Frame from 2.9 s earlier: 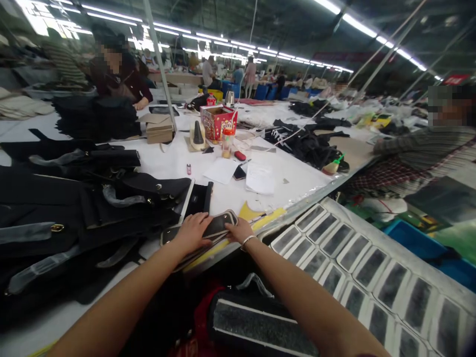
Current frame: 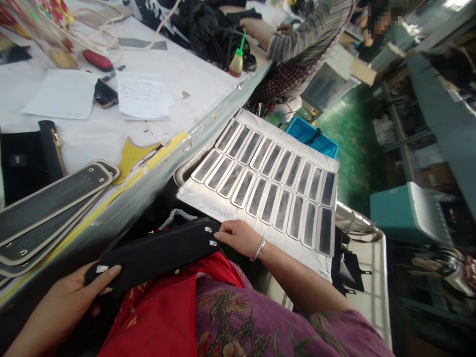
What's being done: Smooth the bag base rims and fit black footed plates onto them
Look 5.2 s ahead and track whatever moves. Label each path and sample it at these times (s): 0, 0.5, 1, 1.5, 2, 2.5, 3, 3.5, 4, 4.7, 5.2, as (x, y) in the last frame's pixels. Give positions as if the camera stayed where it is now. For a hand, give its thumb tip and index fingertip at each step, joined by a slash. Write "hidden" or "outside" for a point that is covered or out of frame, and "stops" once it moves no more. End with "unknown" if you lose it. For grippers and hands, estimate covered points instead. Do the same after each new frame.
black footed base plate: (156, 255) (166, 249) (158, 251) (157, 250) (152, 258) (159, 256) (158, 255) (165, 253) (151, 254) stops
right hand: (216, 235)/(221, 241) (211, 233)/(221, 241) (206, 234)/(219, 243) (204, 233)/(216, 242) (213, 236)/(220, 242) (216, 237)/(221, 242) (217, 235)/(222, 242) (212, 234)/(221, 241) (201, 235)/(217, 240) stops

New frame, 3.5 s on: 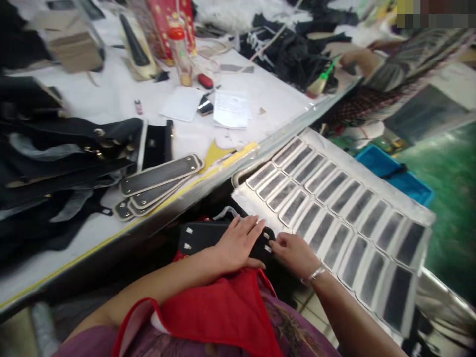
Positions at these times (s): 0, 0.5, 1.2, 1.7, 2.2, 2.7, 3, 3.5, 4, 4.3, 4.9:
black footed base plate: (225, 241) (217, 238) (217, 237) (217, 238) (211, 234) (211, 237) (212, 237) (219, 241) (223, 243) (225, 241) (219, 237)
left hand: (257, 258)/(258, 222) (170, 234)/(169, 242) (177, 235)/(170, 242) (178, 235)/(168, 241) (179, 232)/(166, 236) (177, 237)/(167, 239) (177, 238)/(173, 218) (244, 258)/(247, 226) (248, 259)/(250, 231) (242, 258)/(243, 226) (221, 239)/(205, 226)
right hand: (268, 241)/(276, 250) (259, 237)/(272, 248) (257, 238)/(272, 249) (259, 238)/(274, 248) (179, 255)/(179, 219) (178, 258)/(179, 221) (237, 241)/(244, 206) (266, 242)/(263, 228) (267, 243)/(264, 232) (263, 237)/(261, 223) (227, 223)/(237, 226)

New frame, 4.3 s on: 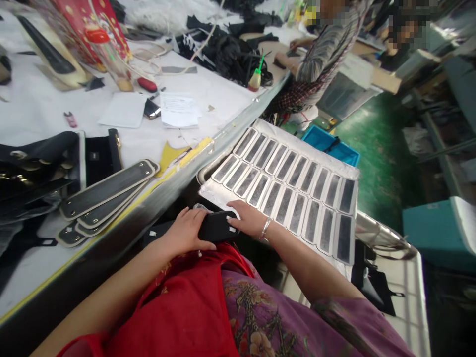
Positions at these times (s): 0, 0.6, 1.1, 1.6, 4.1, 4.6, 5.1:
black footed base plate: (192, 231) (187, 230) (189, 232) (188, 233) hidden hidden (191, 326)
black handbag body: (193, 238) (193, 238) (196, 239) (193, 239) (45, 250) outside (195, 314)
left hand: (211, 241)/(207, 214) (188, 230)/(173, 224) (168, 217)/(171, 217) (162, 213)/(167, 217) unknown
right hand: (226, 218)/(223, 206) (192, 215)/(205, 216) (178, 217)/(188, 216) (176, 209)/(186, 214) (74, 222)/(84, 214) unknown

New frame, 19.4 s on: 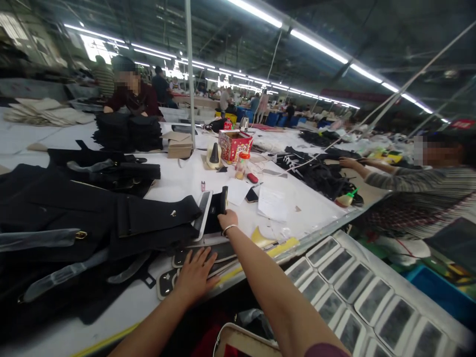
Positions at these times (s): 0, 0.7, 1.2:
black zippered bag insert: (213, 213) (244, 212) (310, 213)
left hand: (217, 277)/(217, 255) (217, 234)/(219, 223) (237, 239)/(235, 225)
right hand: (221, 216)/(220, 215) (251, 216)/(250, 211) (322, 220)/(316, 209)

